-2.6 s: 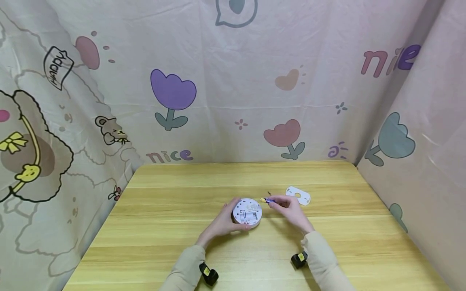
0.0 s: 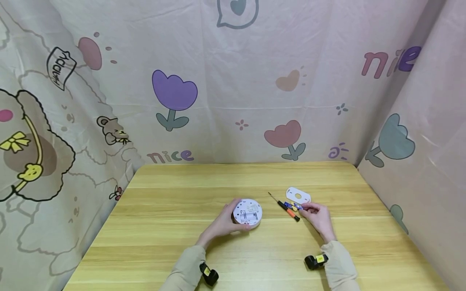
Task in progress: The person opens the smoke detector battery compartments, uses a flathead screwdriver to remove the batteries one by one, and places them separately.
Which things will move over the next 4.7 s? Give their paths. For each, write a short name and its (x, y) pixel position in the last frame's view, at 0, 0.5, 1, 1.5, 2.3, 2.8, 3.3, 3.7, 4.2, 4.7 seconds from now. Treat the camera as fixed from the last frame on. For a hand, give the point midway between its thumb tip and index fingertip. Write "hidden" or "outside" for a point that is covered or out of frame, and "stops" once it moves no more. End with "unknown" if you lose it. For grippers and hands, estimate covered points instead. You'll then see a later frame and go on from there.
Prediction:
white oval mounting plate: (298, 196) (298, 196) (298, 196) (298, 195) (302, 195) (302, 192) (290, 192) (275, 200) (260, 209) (251, 210)
right hand: (298, 210) (301, 206) (307, 200) (301, 201) (304, 202) (305, 199) (293, 200) (277, 207) (263, 214) (253, 215)

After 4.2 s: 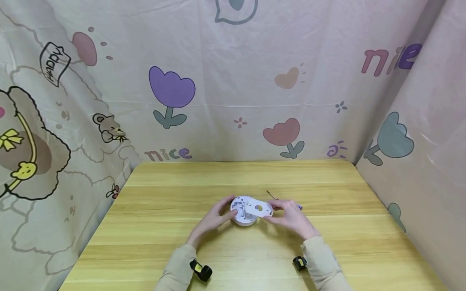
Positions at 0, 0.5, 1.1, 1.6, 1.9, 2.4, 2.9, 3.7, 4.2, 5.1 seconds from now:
white oval mounting plate: (258, 208) (250, 209) stops
left hand: (231, 206) (235, 209) stops
right hand: (261, 213) (251, 213) (250, 212) stops

